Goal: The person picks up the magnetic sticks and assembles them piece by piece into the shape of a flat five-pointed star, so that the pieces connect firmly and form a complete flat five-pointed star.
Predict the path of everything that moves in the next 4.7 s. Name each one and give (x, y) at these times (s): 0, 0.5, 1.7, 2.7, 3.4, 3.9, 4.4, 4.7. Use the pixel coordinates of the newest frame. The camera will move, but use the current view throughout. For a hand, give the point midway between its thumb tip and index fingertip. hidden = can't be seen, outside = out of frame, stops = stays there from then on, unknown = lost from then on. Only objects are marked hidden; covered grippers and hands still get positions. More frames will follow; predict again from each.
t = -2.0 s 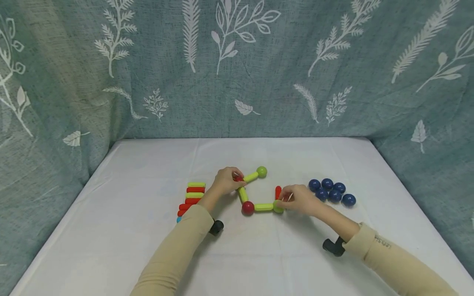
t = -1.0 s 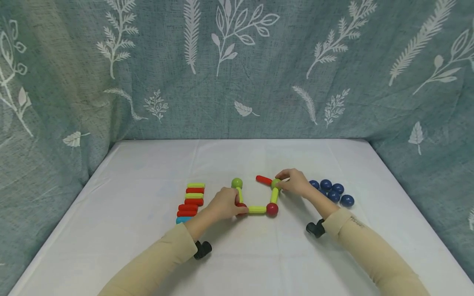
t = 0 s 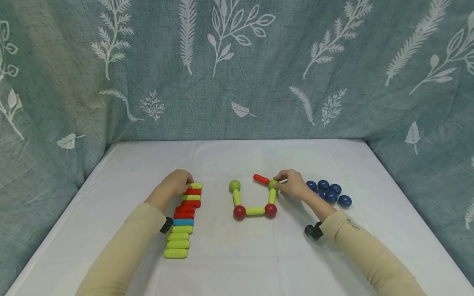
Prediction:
lime green magnetic stick: (195, 186) (223, 172) (244, 177) stops
left hand: (184, 183) (211, 173) (232, 176) (233, 177) (233, 180) (233, 180) (231, 182) (230, 182)
right hand: (263, 182) (263, 182) (264, 182) (264, 182) (264, 182) (265, 183) (265, 182) (274, 176)

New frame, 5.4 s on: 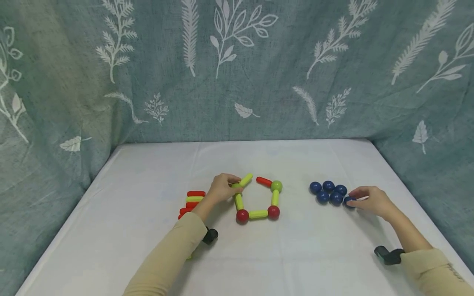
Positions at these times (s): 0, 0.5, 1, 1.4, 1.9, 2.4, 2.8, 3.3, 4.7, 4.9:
lime green magnetic stick: (246, 180) (246, 180) (246, 180) (247, 180) (246, 181) (246, 181) (244, 183) (241, 185) (240, 190) (240, 190)
dark blue magnetic ball: (350, 201) (313, 172) (260, 168) (254, 171) (254, 173) (254, 173) (252, 174) (249, 175) (245, 178) (245, 178)
left hand: (233, 183) (233, 184) (232, 184) (233, 184) (232, 184) (231, 184) (230, 185) (229, 190) (188, 189) (185, 190)
right hand: (336, 198) (302, 170) (250, 165) (244, 169) (261, 183) (262, 182) (261, 181) (269, 188) (269, 201) (269, 200)

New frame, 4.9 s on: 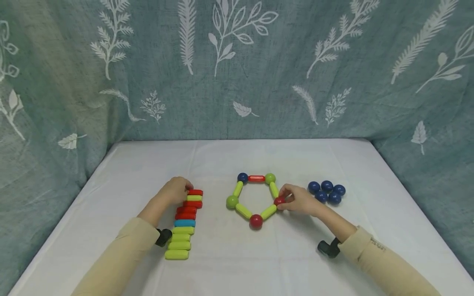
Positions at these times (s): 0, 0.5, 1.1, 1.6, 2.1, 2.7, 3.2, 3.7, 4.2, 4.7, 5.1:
lime green magnetic stick: (238, 189) (238, 189) (238, 189) (238, 189) (238, 191) (237, 202) (242, 212) stops
dark blue magnetic ball: (243, 178) (243, 178) (243, 178) (243, 178) (243, 180) (238, 189) (233, 198) (233, 202) stops
red magnetic stick: (195, 192) (200, 183) (243, 164) (250, 167) (249, 168) (237, 173) hidden hidden hidden (224, 192) (224, 192)
left hand: (183, 190) (188, 181) (230, 167) (237, 170) (238, 169) (231, 184) (226, 200) (225, 203) (221, 201) (184, 196) (182, 197)
right hand: (267, 200) (268, 201) (269, 201) (269, 201) (268, 201) (269, 193) (264, 181) (263, 179) (270, 200) stops

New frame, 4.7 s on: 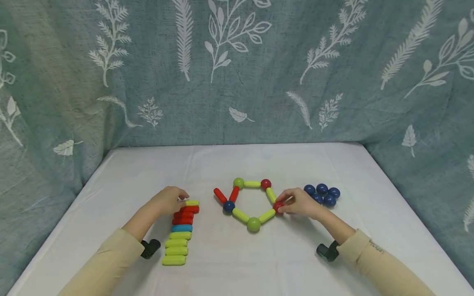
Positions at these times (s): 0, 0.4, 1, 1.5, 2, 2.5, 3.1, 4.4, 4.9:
lime green magnetic stick: (241, 215) (241, 215) (241, 215) (241, 215) (241, 215) (240, 215) (234, 207) (235, 200) (235, 199)
dark blue magnetic ball: (229, 206) (229, 206) (229, 206) (229, 206) (229, 206) (229, 209) (233, 192) (240, 187) (239, 186)
red magnetic stick: (220, 196) (220, 196) (220, 196) (220, 196) (220, 196) (224, 198) (234, 180) (248, 177) (246, 175)
lime green magnetic stick: (191, 202) (191, 201) (213, 180) (226, 184) (227, 184) (225, 185) (246, 176) (259, 175) (257, 175)
left hand: (181, 200) (179, 201) (201, 180) (214, 182) (215, 181) (219, 205) (225, 193) (232, 184) (231, 184)
right hand: (267, 205) (267, 205) (267, 205) (268, 204) (268, 205) (267, 205) (263, 222) (324, 188) (324, 185)

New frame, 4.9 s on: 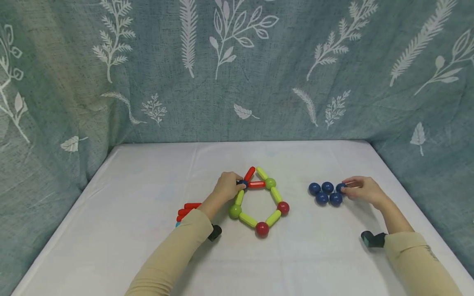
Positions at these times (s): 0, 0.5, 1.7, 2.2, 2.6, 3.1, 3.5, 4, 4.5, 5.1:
lime green magnetic stick: (239, 197) (241, 199) (240, 201) (240, 201) (240, 200) (239, 201) (238, 210) (244, 216) stops
dark blue magnetic ball: (244, 184) (246, 186) (245, 188) (245, 188) (245, 188) (244, 186) (235, 195) (234, 203) stops
red magnetic stick: (250, 173) (251, 177) (251, 177) (251, 178) (251, 177) (251, 177) (235, 182) hidden hidden (225, 196)
lime green magnetic stick: (262, 173) (264, 176) (264, 177) (264, 178) (264, 177) (264, 177) (247, 179) (232, 184) stops
dark blue magnetic ball: (341, 188) (305, 164) (257, 166) (257, 169) (257, 169) (256, 168) (235, 173) (218, 184) stops
left hand: (235, 182) (237, 183) (236, 185) (236, 184) (236, 184) (238, 184) (229, 194) (226, 204) (226, 204) (190, 198)
right hand: (329, 184) (295, 161) (248, 165) (250, 168) (269, 193) (273, 208) (272, 196) (264, 183) stops

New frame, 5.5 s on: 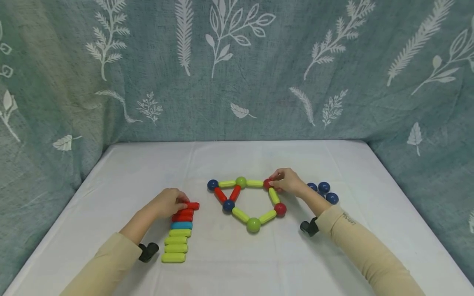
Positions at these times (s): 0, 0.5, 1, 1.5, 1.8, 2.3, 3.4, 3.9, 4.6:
lime green magnetic stick: (240, 215) (240, 215) (240, 215) (240, 215) (240, 215) (241, 215) (241, 216) (252, 218) (265, 213)
dark blue magnetic ball: (228, 206) (228, 206) (228, 206) (228, 206) (228, 206) (229, 206) (228, 207) (236, 214) (252, 221)
red magnetic stick: (220, 196) (220, 196) (220, 196) (220, 196) (220, 196) (220, 195) (219, 196) (222, 209) (237, 226)
lime green magnetic stick: (227, 183) (227, 183) (227, 183) (227, 184) (227, 184) (227, 184) (227, 185) (223, 194) (225, 214)
dark blue magnetic ball: (213, 185) (213, 185) (213, 185) (213, 185) (213, 185) (212, 186) (211, 188) (209, 203) (219, 233)
red magnetic stick: (190, 206) (217, 177) (246, 169) (249, 173) (249, 173) (249, 174) (248, 174) (238, 176) (222, 190)
left hand: (181, 203) (205, 177) (234, 170) (238, 174) (233, 172) (209, 181) (209, 182) (206, 198) (214, 225)
right hand: (260, 181) (260, 181) (260, 181) (261, 181) (261, 181) (260, 181) (269, 205) (270, 193) (260, 177)

